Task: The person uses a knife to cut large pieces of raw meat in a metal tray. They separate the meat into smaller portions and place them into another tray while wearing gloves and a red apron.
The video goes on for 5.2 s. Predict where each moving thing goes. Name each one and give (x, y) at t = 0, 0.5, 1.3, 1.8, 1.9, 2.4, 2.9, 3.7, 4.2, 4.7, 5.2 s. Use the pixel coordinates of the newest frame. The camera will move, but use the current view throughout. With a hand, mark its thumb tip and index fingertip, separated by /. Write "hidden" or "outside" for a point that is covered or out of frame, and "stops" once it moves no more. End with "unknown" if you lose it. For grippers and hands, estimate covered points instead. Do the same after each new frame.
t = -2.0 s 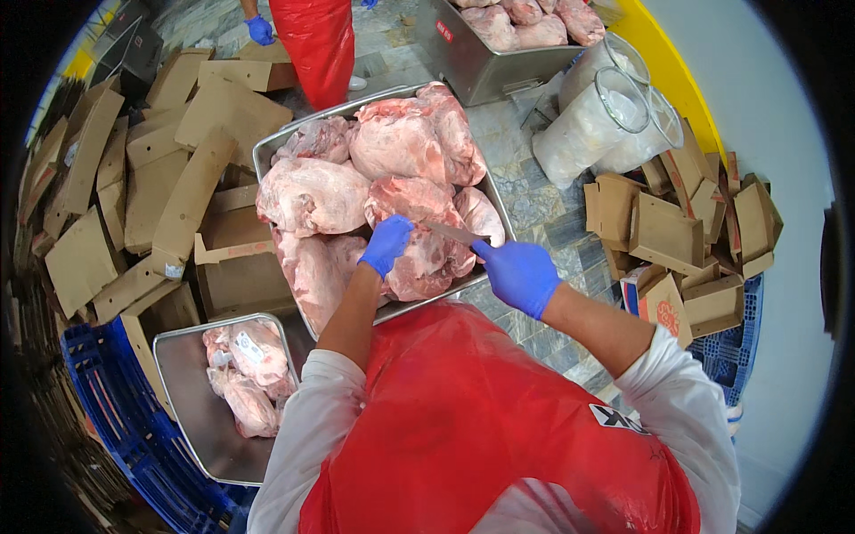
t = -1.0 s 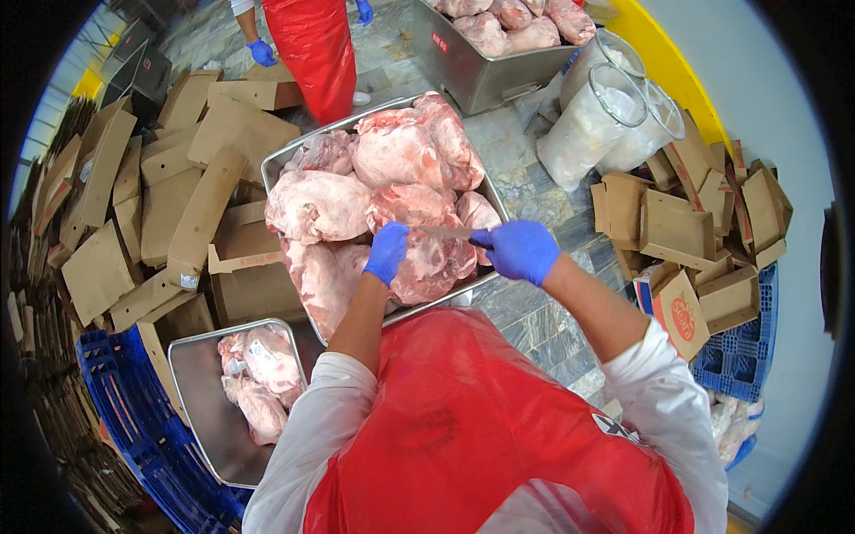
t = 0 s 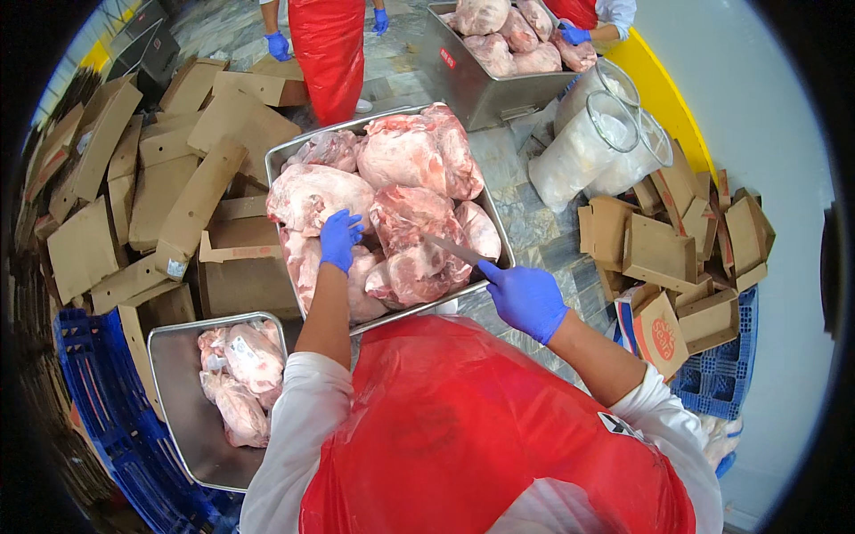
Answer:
black-handled knife: (468, 255) (453, 257) (444, 261) (447, 263) (447, 263) (448, 266) (468, 279) (557, 251) (558, 242) (563, 229) (512, 205)
left hand: (348, 216)/(349, 211) (334, 260)/(333, 249) unknown
right hand: (494, 287)/(487, 272) (480, 285)/(473, 274) (470, 290)/(466, 280) (472, 295)/(465, 281) (472, 295)/(465, 280) (470, 298)/(465, 283) (482, 307)/(475, 285) (568, 274)/(562, 258) (573, 260)/(561, 247) (578, 247)/(567, 233) (540, 217)/(523, 209)

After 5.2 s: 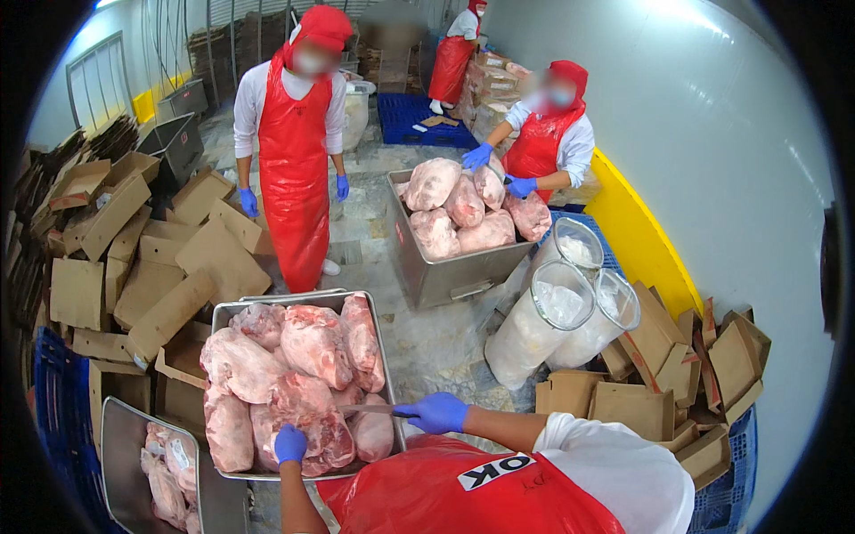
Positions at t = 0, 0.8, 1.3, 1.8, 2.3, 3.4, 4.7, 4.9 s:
black-handled knife: (383, 409) (381, 395) (369, 395) (334, 392) (306, 387) (305, 383) (344, 378) (345, 380)
left hand: (295, 429)/(293, 431) (293, 433)/(299, 434) (294, 431)/(298, 431) (295, 428)/(299, 426) (302, 431)/(306, 430) (303, 435)/(309, 434) (307, 412)/(301, 423) (306, 420)/(308, 427)
right hand: (412, 423)/(398, 413) (413, 404)/(395, 395) (401, 400)/(380, 389) (365, 389)/(348, 386) (328, 373)/(317, 375) (326, 376)/(317, 378) (372, 377)/(356, 374) (373, 379)/(358, 377)

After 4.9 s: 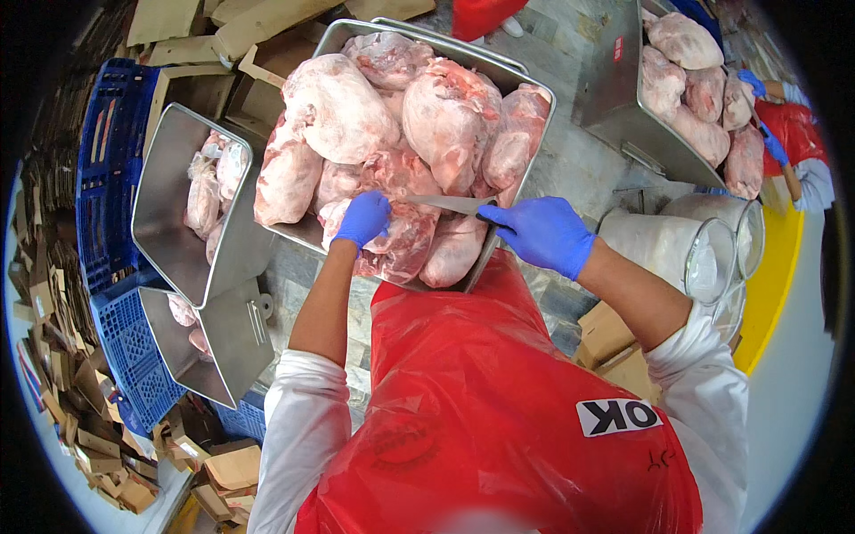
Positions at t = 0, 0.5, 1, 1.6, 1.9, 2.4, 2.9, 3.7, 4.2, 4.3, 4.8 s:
black-handled knife: (470, 206) (463, 209) (445, 231) (434, 255) (431, 250) (435, 252) (437, 257) (431, 254) (418, 252) (418, 242) (458, 242)
left hand: (389, 199)/(386, 206) (387, 202)/(386, 206) (393, 207)/(390, 206) (392, 207)/(389, 209) (396, 215)/(392, 217) (394, 215)/(393, 221) (394, 216)/(391, 223) (389, 215)/(390, 209) (389, 212)/(390, 220) stops
right hand: (505, 232)/(489, 212) (495, 239)/(483, 220) (471, 269)/(464, 241) (448, 307)/(446, 273) (443, 299)/(442, 266) (445, 297)/(443, 267) (443, 297)/(444, 272) (431, 283)/(435, 290) (413, 291)/(424, 282) (413, 282)/(424, 276) (472, 273)/(484, 259)

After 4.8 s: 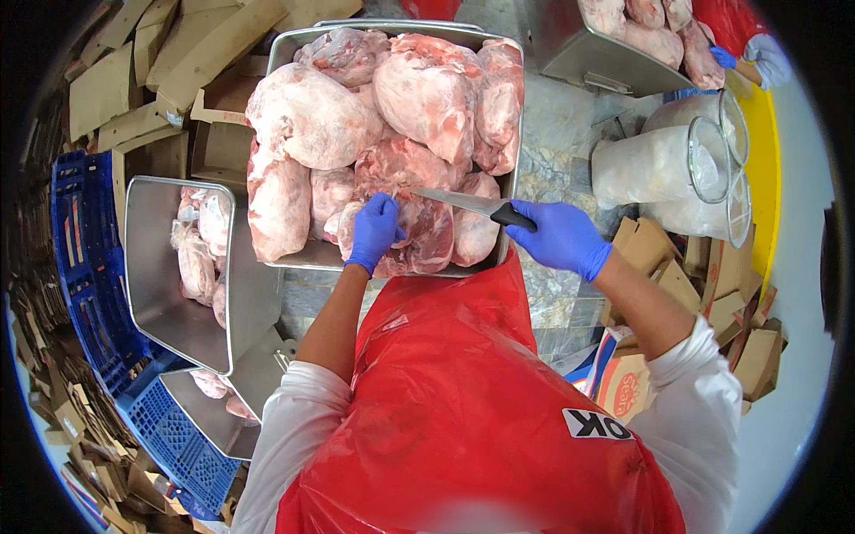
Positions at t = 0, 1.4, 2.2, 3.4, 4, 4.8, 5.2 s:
black-handled knife: (486, 207) (457, 229) (480, 228) (460, 191) (468, 197) (477, 212) (589, 281)
left hand: (392, 203)/(396, 212) (397, 204)/(400, 211) (383, 168)/(382, 173) (370, 155)/(374, 160) (371, 165)/(373, 160) (358, 152)/(362, 155) (361, 148)/(370, 152)
right hand: (514, 232)/(517, 216) (474, 263)/(486, 250) (503, 255)/(513, 245) (499, 208)/(503, 194) (501, 225)/(502, 197) (504, 246)/(511, 230) (583, 307)/(591, 298)

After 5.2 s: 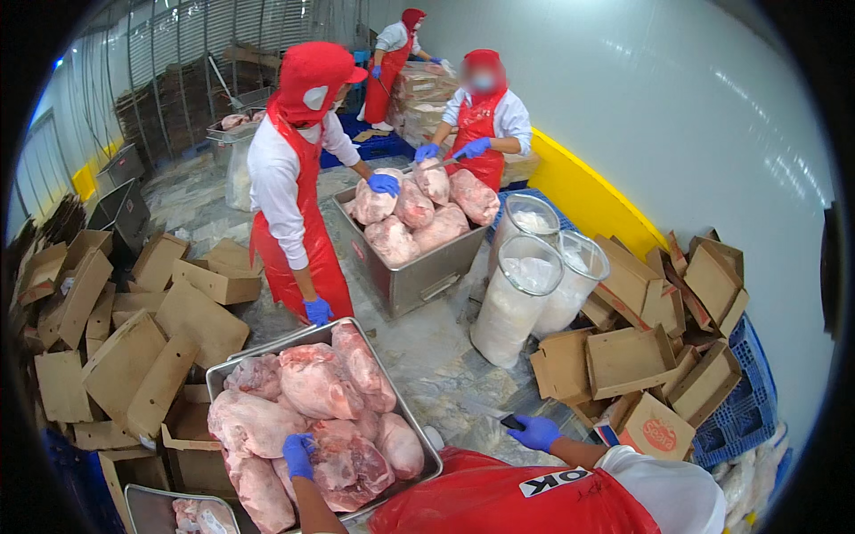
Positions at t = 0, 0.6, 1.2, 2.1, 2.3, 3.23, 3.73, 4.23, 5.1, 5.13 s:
black-handled knife: (501, 417) (558, 398) (610, 418) hidden hidden (546, 390) (507, 423) (384, 429) (402, 458) (398, 457)
small thin pale scrap: (310, 446) (314, 431) (528, 263) hidden hidden hidden hidden hidden hidden hidden
left hand: (298, 434)/(305, 435) (300, 427)/(304, 422) (524, 263)/(522, 264) (502, 312)/(495, 310) (475, 381)/(467, 384) outside outside outside/(319, 533) (325, 447)/(330, 450) (325, 447)/(330, 450)
right hand: (511, 433)/(515, 423) (562, 411)/(565, 409) (607, 421)/(606, 427) (611, 402)/(613, 408) (609, 378)/(613, 382) (551, 395)/(553, 392) (520, 433)/(517, 420) (413, 444)/(410, 429) (418, 480)/(429, 469) (415, 479)/(425, 467)

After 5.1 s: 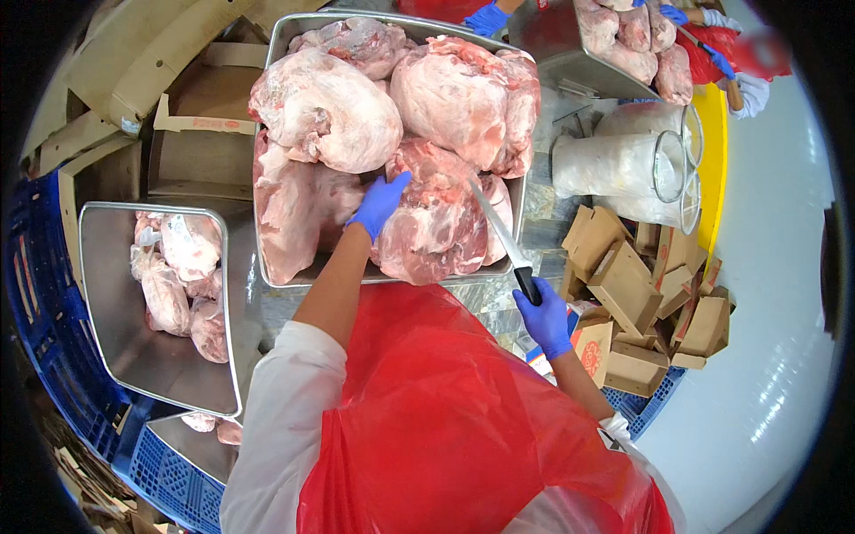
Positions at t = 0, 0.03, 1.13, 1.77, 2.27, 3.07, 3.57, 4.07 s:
black-handled knife: (513, 251) (513, 250) (532, 296) (549, 223) (553, 202) (544, 177) (541, 161) (505, 216)
large cut of raw pork: (430, 214) (431, 214) (430, 214) (464, 194) (454, 187) (450, 192) (449, 193) (377, 240)
left hand: (403, 173)/(395, 174) (403, 172)/(395, 174) (385, 158)/(400, 164) (439, 170)/(455, 186) (461, 240)/(468, 234) (376, 175)/(381, 170) (369, 162)/(385, 156) (250, 237)/(265, 229)
right hand: (520, 290)/(532, 282) (521, 290)/(534, 280) (520, 316)/(523, 319) (522, 248)/(520, 241) (529, 227)/(527, 227) (525, 193)/(522, 195) (519, 186)/(511, 182) (490, 234)/(480, 238)

